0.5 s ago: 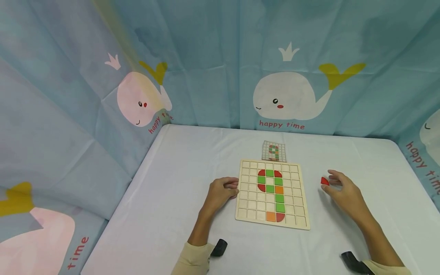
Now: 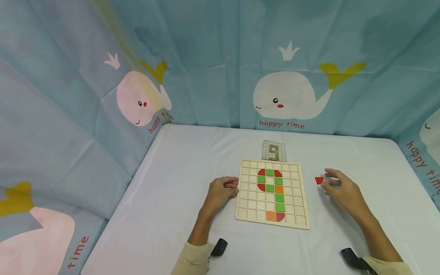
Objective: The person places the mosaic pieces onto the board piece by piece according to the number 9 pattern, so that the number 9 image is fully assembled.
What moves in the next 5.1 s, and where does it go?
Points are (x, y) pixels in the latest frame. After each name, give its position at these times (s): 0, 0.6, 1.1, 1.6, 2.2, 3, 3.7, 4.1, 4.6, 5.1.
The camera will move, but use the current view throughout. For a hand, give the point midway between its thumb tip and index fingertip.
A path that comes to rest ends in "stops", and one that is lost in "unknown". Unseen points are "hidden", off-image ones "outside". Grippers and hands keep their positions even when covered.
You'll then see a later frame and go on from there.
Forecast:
red quarter-circle mosaic piece: (319, 180) (319, 182) (317, 184) (317, 184) (317, 184) (311, 186) (300, 188) (293, 193) (282, 198) (274, 203)
right hand: (321, 179) (319, 180) (319, 184) (317, 183) (317, 183) (312, 183) (301, 187) (292, 192) (281, 197) (273, 201)

